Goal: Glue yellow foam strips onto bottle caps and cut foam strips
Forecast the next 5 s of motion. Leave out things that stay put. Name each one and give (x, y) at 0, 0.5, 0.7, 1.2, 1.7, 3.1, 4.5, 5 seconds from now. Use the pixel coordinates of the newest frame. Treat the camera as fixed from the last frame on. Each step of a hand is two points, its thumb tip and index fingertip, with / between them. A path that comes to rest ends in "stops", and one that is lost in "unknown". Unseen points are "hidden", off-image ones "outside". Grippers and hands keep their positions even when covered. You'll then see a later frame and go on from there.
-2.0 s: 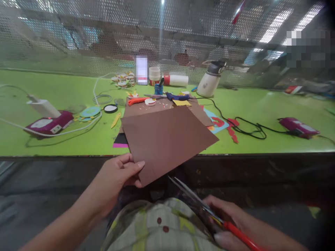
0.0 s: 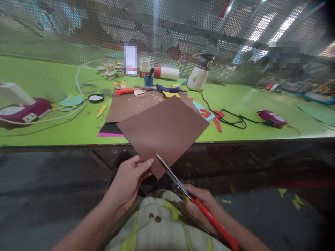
scissors with red and yellow handles: (193, 200) (192, 200) (192, 201) (186, 195) (187, 197) (184, 193) (184, 190) (195, 190)
dark brown foam sheet: (163, 132) (163, 132) (163, 132) (164, 136) (165, 138) (170, 142) stops
left hand: (159, 159)/(157, 154) (159, 160)/(157, 156) (159, 159)/(158, 155) (160, 163)/(158, 160) (152, 158)/(155, 159) (151, 154)/(153, 161) (146, 147)/(146, 159) (149, 147)/(150, 159)
right hand: (186, 205)/(173, 196) (183, 205)/(176, 200) (183, 206)/(176, 203) (177, 199)/(170, 197) (177, 202)/(170, 200) (173, 196)/(166, 195) (177, 189)/(178, 206) (192, 186)/(183, 199)

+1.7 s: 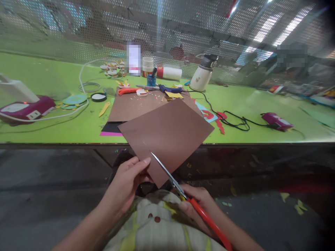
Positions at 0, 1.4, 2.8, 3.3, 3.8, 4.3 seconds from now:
scissors with red and yellow handles: (187, 199) (183, 194) (183, 191) (194, 191) (193, 182) (182, 176)
dark brown foam sheet: (166, 138) (171, 143) (174, 144) (173, 143) (171, 143) (179, 141)
left hand: (154, 159)/(156, 159) (153, 154)/(154, 162) (147, 148)/(147, 160) (151, 148)/(151, 159) (151, 148)/(152, 160) (156, 149)/(156, 162)
right hand: (177, 204)/(171, 201) (174, 197)/(167, 197) (178, 191)/(179, 208) (194, 188)/(184, 201) (189, 173)/(192, 205) (175, 173)/(165, 187)

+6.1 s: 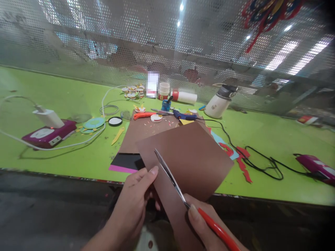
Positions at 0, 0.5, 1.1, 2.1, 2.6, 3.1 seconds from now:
scissors with red and yellow handles: (191, 207) (192, 209) (195, 214) (184, 181) (179, 169) (178, 164)
dark brown foam sheet: (187, 167) (187, 168) (189, 168) (188, 157) (184, 150) (189, 147)
left hand: (164, 168)/(162, 186) (166, 170)/(163, 189) (153, 155)/(150, 169) (155, 145)/(151, 155) (153, 140)/(153, 151) (155, 140)/(152, 149)
right hand: (188, 204)/(162, 209) (189, 209)/(164, 205) (192, 215)/(176, 223) (181, 181)/(169, 201) (174, 168)/(165, 191) (172, 162)/(168, 186)

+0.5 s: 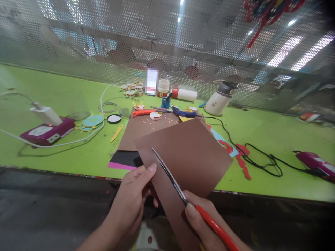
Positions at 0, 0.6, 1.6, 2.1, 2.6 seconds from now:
scissors with red and yellow handles: (189, 205) (192, 209) (182, 178) (177, 165) (177, 160)
dark brown foam sheet: (186, 165) (187, 165) (186, 154) (183, 147) (188, 143)
left hand: (164, 167)/(161, 185) (151, 152)/(148, 165) (153, 142)/(150, 152) (152, 137)/(152, 148) (153, 137)/(150, 146)
right hand: (186, 204)/(162, 201) (190, 211)/(174, 219) (179, 178)/(167, 197) (172, 164)/(164, 187) (171, 159)/(166, 183)

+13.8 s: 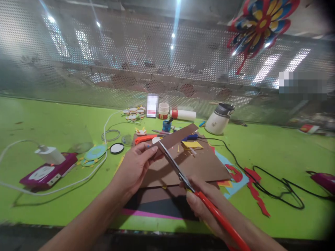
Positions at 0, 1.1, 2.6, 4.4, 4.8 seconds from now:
scissors with red and yellow handles: (196, 193) (194, 195) (196, 202) (231, 172) (231, 172)
long brown foam strip: (175, 138) (176, 142) (182, 169) (148, 199) hidden
light brown work mat sheet: (186, 166) (186, 166) (186, 166) hidden (168, 157)
left hand: (163, 147)/(159, 149) (161, 151)/(156, 154) (155, 154)/(150, 157) unknown
right hand: (185, 194)/(183, 199) (183, 191)/(179, 198) (183, 186)/(179, 203) (172, 204)/(171, 204) (183, 195)/(182, 195)

